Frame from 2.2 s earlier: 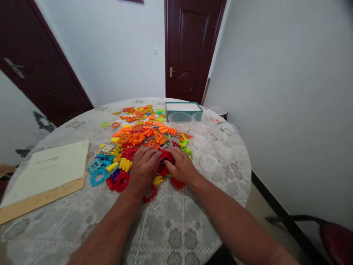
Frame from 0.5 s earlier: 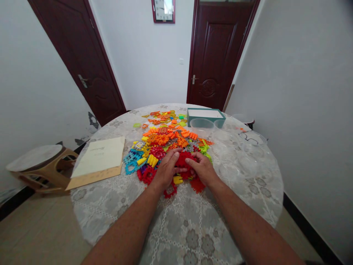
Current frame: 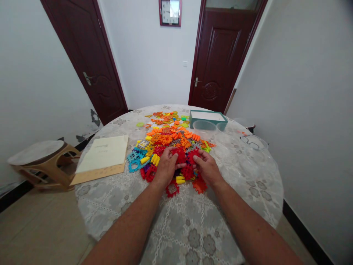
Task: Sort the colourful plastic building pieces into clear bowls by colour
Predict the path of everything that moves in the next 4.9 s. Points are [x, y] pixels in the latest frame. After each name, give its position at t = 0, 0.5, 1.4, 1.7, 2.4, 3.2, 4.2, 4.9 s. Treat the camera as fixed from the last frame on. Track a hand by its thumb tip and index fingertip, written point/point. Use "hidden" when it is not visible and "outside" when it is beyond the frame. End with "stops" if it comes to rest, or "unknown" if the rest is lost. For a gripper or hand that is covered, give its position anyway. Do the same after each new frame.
red toothed plastic pieces: [186, 157] [187, 161] [189, 162] [190, 162] [188, 160] [186, 160] [258, 163] [254, 166]
left hand: [178, 153]/[177, 148] [185, 156]/[188, 151] [188, 157]/[187, 153] [190, 160]/[188, 155] [185, 156]/[184, 154] [185, 154]/[181, 150] [175, 151]/[177, 156] [175, 151]/[177, 155]
right hand: [193, 156]/[194, 155] [191, 158]/[190, 155] [192, 159]/[192, 156] [194, 156]/[195, 157] [194, 158]/[193, 161] [190, 160]/[190, 153] [269, 154]/[265, 149] [200, 192]/[198, 187]

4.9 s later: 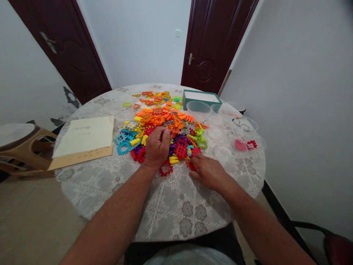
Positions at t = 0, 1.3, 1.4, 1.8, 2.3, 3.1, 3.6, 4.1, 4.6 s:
red square plastic piece: [196, 152] [193, 152] [193, 150] [191, 150] [195, 153] [248, 141] hidden hidden hidden
red plastic gear: hidden hidden hidden hidden hidden [181, 151] [180, 153] [197, 146] [258, 132]
left hand: [168, 131]/[170, 136] [184, 156]/[186, 152] [184, 151]/[185, 149] [185, 145]/[186, 139] [194, 154]/[192, 152] [112, 119]/[112, 116] [134, 132]/[136, 132] [132, 130]/[134, 132] [135, 130]/[134, 129]
right hand: [193, 171]/[191, 166] [196, 157]/[194, 152] [201, 153]/[196, 152] [197, 154]/[194, 150] [194, 154]/[194, 149] [251, 140]/[251, 136] [184, 162]/[179, 149] [194, 148]/[196, 152] [258, 132]/[259, 134]

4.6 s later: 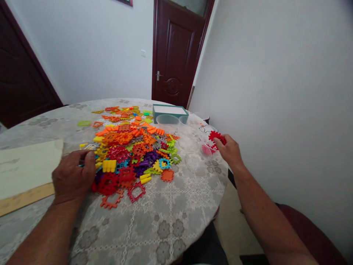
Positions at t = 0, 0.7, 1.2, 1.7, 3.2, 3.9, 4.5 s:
red plastic gear: [217, 138] [215, 149] stops
lime green lattice piece: hidden hidden hidden hidden [155, 172] [146, 177] [152, 172]
left hand: [94, 155]/[93, 154] [95, 156]/[96, 154] [127, 183]/[131, 174] [137, 189]/[136, 172] [154, 179]/[156, 164] [142, 173]/[140, 175] [148, 176]/[147, 174]
right hand: [216, 139]/[218, 139] [217, 143]/[213, 141] [165, 177]/[160, 175] [162, 179]/[156, 175] [161, 176]/[158, 175] [176, 167]/[176, 167] [163, 167]/[161, 173]

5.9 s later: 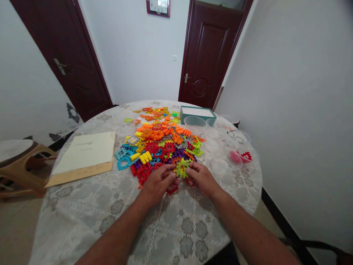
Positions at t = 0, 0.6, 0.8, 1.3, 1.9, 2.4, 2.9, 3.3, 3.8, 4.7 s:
lime green lattice piece: [181, 169] [176, 167] [187, 155] [200, 121] [213, 119] [212, 133] stops
lime green square frame piece: hidden hidden hidden hidden hidden hidden [190, 152] [188, 150] [170, 161] [172, 162]
left hand: [178, 174]/[177, 168] [176, 173]/[174, 174] [174, 171]/[174, 176] [175, 172]/[173, 177] [174, 172]/[173, 178] [172, 172]/[173, 177] [177, 183]/[180, 176] [174, 176]/[176, 168] [170, 165]/[168, 157] [165, 167]/[164, 155]
right hand: [185, 169]/[185, 171] [178, 172]/[178, 171] [191, 159]/[190, 159] [204, 123]/[204, 122] [217, 121]/[217, 120] [220, 122]/[219, 120] [192, 156]/[190, 152] [190, 153]/[190, 156] [174, 166]/[175, 165] [177, 162]/[176, 154]

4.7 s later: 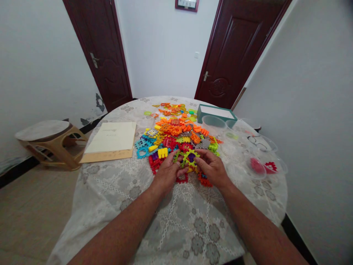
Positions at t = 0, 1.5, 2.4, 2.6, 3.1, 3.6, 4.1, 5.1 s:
lime green square frame piece: [189, 158] [172, 157] [176, 159] [176, 159] [178, 158] [181, 160] [178, 156] [178, 160]
orange toothed ring piece: hidden [201, 173] [196, 163] [199, 157] [201, 154] [196, 159] [196, 157] [195, 163]
right hand: [195, 159]/[193, 151] [207, 160]/[199, 156] [198, 164]/[198, 165] [200, 160]/[198, 159] [205, 153]/[201, 152] [202, 156]/[199, 152] [204, 157]/[199, 153] [202, 155]/[199, 156]

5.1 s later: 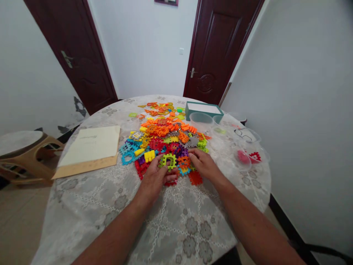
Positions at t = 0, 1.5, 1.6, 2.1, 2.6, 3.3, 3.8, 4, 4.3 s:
lime green square frame piece: [168, 161] [219, 131] [219, 131] [219, 131] [219, 131] hidden hidden hidden hidden
yellow ribbed plastic piece: [149, 156] [149, 156] [149, 156] [150, 158] [169, 163] [200, 121] hidden hidden hidden
left hand: [171, 163]/[166, 154] [141, 142]/[142, 140] [140, 146]/[141, 143] [151, 163]/[152, 156] [169, 169]/[175, 158] [134, 161]/[135, 153] [139, 163]/[141, 155] stops
right hand: [190, 155]/[187, 155] [224, 117]/[222, 115] [210, 126]/[207, 125] [178, 160]/[174, 156] [172, 165]/[169, 157] [204, 121]/[202, 119] [193, 127]/[191, 127] [203, 120]/[201, 120] [203, 142]/[202, 140]

